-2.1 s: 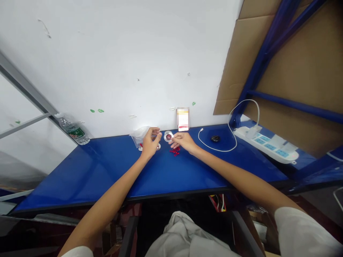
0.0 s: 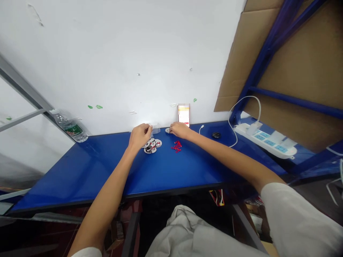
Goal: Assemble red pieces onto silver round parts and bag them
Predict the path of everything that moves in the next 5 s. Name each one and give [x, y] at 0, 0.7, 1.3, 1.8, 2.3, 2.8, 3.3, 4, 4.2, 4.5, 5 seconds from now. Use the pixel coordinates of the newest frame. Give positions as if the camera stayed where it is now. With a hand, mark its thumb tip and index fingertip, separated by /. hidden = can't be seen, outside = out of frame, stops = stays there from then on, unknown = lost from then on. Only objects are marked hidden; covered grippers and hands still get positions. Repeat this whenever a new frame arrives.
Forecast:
silver round part: [168, 130] [168, 135] [165, 135] [164, 133] [167, 137] stops
left hand: [152, 127]/[152, 133] [170, 132]/[170, 135] [165, 136]/[163, 136] [164, 133]/[164, 133] [167, 136]/[168, 136] [170, 138]/[170, 136] [170, 137]/[169, 137] stops
right hand: [172, 132]/[172, 133] [172, 139]/[168, 139] [173, 150]/[173, 148] [173, 142]/[171, 142] [172, 138]/[170, 137] [173, 138]/[172, 137] [173, 138]/[171, 137] [173, 139]/[170, 139] [173, 138]/[170, 138] [173, 139]/[171, 140] [171, 144]/[167, 135]

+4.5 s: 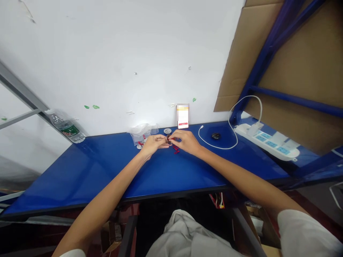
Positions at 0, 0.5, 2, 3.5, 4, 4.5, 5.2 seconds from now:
left hand: [170, 139]/[168, 141] [168, 138]/[166, 140] [170, 142]/[168, 143] [145, 136]/[143, 137] [146, 134]/[144, 136] stops
right hand: [171, 140]/[169, 141] [169, 145]/[164, 136] [169, 147]/[166, 136] [174, 141]/[171, 139] [173, 142]/[171, 139] [176, 142]/[172, 142] [174, 143]/[174, 144]

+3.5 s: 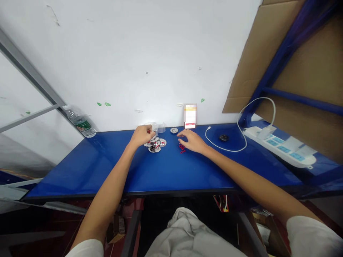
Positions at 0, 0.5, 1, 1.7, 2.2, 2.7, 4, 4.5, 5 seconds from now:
small red piece: hidden hidden hidden hidden [181, 138] [179, 138] [176, 139] [179, 140] [166, 132]
left hand: [152, 134]/[150, 135] [154, 132]/[152, 134] [154, 133]/[152, 133] [154, 132]/[154, 133] [152, 133]/[152, 133] [152, 134]/[152, 135] [167, 139]/[170, 133] [178, 143]/[179, 143] [167, 134]/[168, 132]
right hand: [180, 140]/[177, 138] [180, 141]/[177, 139] [182, 142]/[179, 142] [181, 143]/[180, 144] [181, 140]/[181, 139] [181, 139]/[178, 138] [177, 141]/[175, 138] [177, 141]/[181, 139] [178, 133]/[175, 133]

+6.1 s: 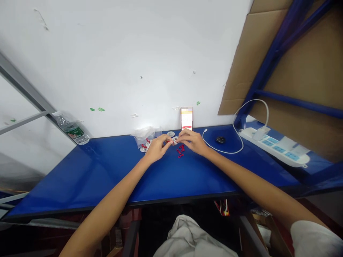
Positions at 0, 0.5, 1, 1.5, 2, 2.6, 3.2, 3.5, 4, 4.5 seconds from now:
silver round part: [175, 140] [174, 143] [175, 142] [175, 144] [176, 145] [173, 140] [174, 142] [173, 143] [160, 133] hidden
left hand: [172, 141]/[173, 143] [172, 144]/[172, 146] [173, 144]/[174, 146] [173, 147]/[174, 150] [174, 148]/[175, 150] [165, 136]/[166, 132] [174, 145]/[174, 149] [171, 146]/[171, 150] [157, 134]/[156, 137] [150, 137]/[147, 139]

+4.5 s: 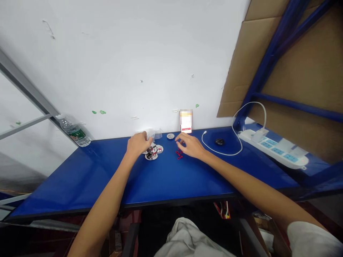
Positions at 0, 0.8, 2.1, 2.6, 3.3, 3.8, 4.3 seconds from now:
left hand: [150, 139]/[147, 141] [155, 139]/[154, 145] [156, 138]/[154, 144] [151, 136]/[151, 139] [155, 139]/[156, 142] [155, 140]/[156, 141] [168, 147]/[172, 142]
right hand: [179, 143]/[176, 142] [191, 115]/[192, 111] [191, 117]/[192, 112] [186, 149]/[178, 149] [182, 148]/[181, 146] [182, 143]/[180, 143] [176, 144]/[176, 145]

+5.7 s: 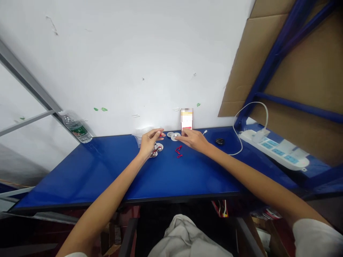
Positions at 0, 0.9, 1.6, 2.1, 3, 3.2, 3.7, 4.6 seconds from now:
silver round part: [176, 136] [174, 141] [174, 142] stops
small red piece: [162, 134] [171, 143] stops
left hand: [161, 131]/[164, 130] [172, 143]/[174, 141] [171, 142]/[172, 143] [175, 144]/[171, 146] [173, 141]/[172, 140] [173, 141]/[173, 142] [172, 142]/[173, 142] [175, 144]/[172, 145]
right hand: [180, 139]/[176, 139] [174, 146]/[174, 137] stops

